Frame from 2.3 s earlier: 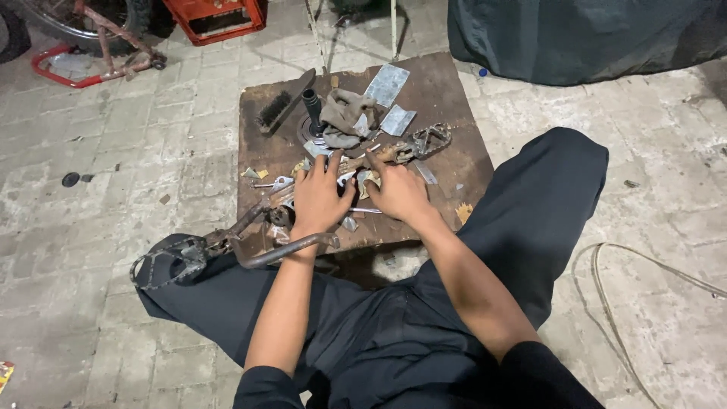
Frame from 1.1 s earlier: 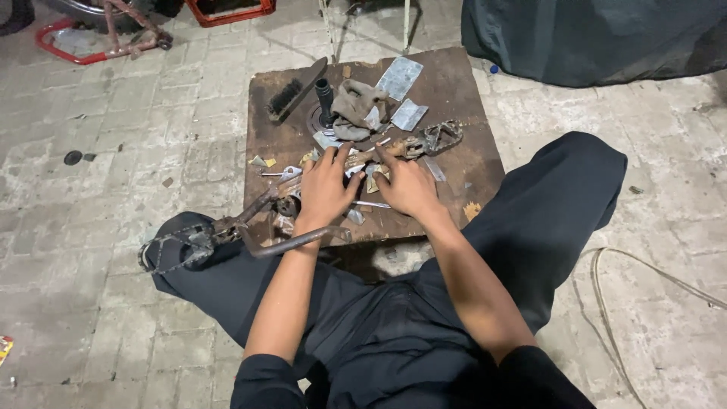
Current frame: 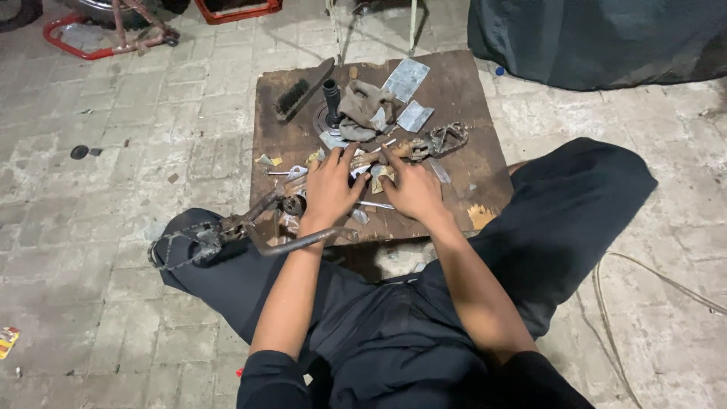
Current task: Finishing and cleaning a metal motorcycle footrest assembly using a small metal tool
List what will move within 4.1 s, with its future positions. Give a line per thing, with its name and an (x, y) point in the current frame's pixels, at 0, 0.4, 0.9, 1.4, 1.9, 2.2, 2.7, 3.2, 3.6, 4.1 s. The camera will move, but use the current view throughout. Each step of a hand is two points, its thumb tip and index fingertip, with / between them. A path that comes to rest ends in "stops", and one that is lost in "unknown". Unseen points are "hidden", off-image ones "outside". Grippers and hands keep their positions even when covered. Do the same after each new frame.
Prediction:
small piece of sandpaper: (386, 151) (387, 152) (388, 151) (386, 152) (386, 153) (386, 152) (387, 150) (392, 149) (390, 149) (371, 153)
right hand: (383, 182)/(383, 156) (382, 184)/(382, 157) (381, 181)/(384, 158) (382, 182)/(383, 154) (385, 181)/(381, 158) (386, 181)/(381, 156) (382, 178)/(393, 169) (385, 172)/(389, 160) (381, 171)/(389, 161) (372, 180)/(380, 169)

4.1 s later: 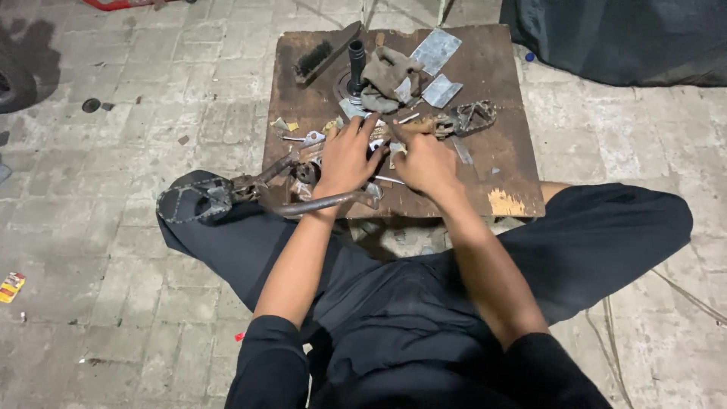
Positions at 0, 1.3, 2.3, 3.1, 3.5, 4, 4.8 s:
small piece of sandpaper: (395, 128) (399, 131) (396, 127) (410, 123) (408, 114) (404, 94) (402, 129)
right hand: (394, 157)/(402, 146) (399, 158)/(399, 137) (391, 159)/(397, 135) (402, 159)/(405, 134) (418, 122)/(418, 117) (408, 107)/(410, 103) (397, 132)/(399, 133)

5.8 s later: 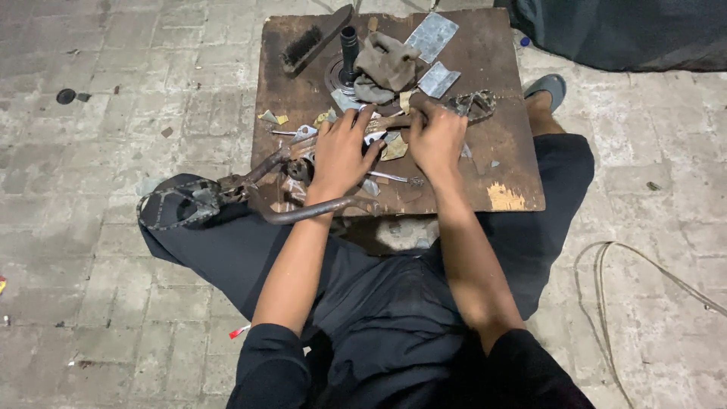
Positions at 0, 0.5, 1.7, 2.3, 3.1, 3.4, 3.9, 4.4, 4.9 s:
small piece of sandpaper: (415, 112) (416, 110) (386, 119) (407, 118) (386, 118) (388, 119) (408, 117) (409, 118) (402, 135)
right hand: (414, 114)/(415, 113) (415, 113)/(415, 105) (390, 151)/(390, 134) (408, 140)/(408, 127) (392, 153)/(393, 122) (394, 147)/(393, 130) (410, 145)/(406, 117) (408, 145)/(412, 115) (407, 148)/(406, 139)

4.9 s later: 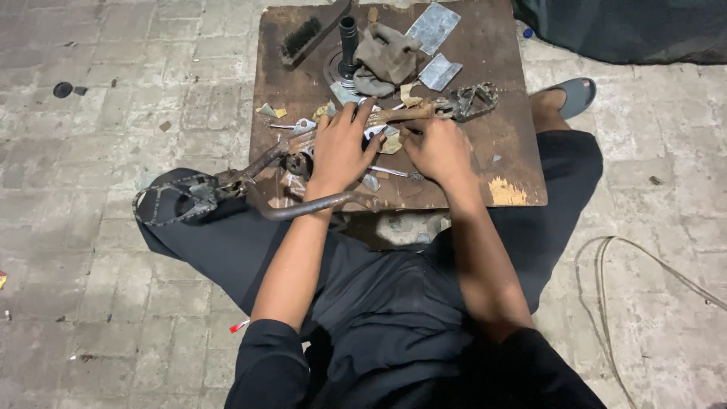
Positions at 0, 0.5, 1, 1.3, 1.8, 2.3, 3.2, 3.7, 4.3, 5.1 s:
small piece of sandpaper: (403, 128) (411, 117) (406, 108) (406, 97) (407, 104) (384, 112) (411, 111) (389, 115) (389, 115) (403, 110)
right hand: (409, 142)/(408, 133) (413, 124)/(411, 121) (406, 109)/(418, 119) (407, 106)/(409, 107) (405, 125)/(410, 122) (387, 136)/(386, 119) (415, 133)/(409, 115) (399, 141)/(395, 123) (397, 142)/(391, 124) (411, 134)/(407, 111)

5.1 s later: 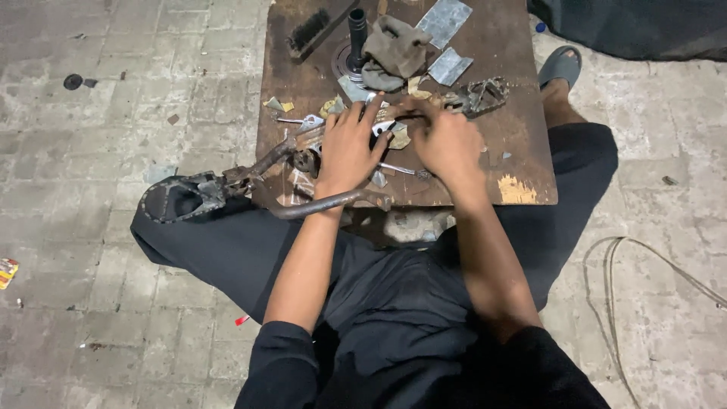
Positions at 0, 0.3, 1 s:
small piece of sandpaper: (409, 106) (397, 112) (389, 111)
right hand: (417, 131)/(414, 107) (404, 133)/(407, 118) (397, 139)/(394, 120)

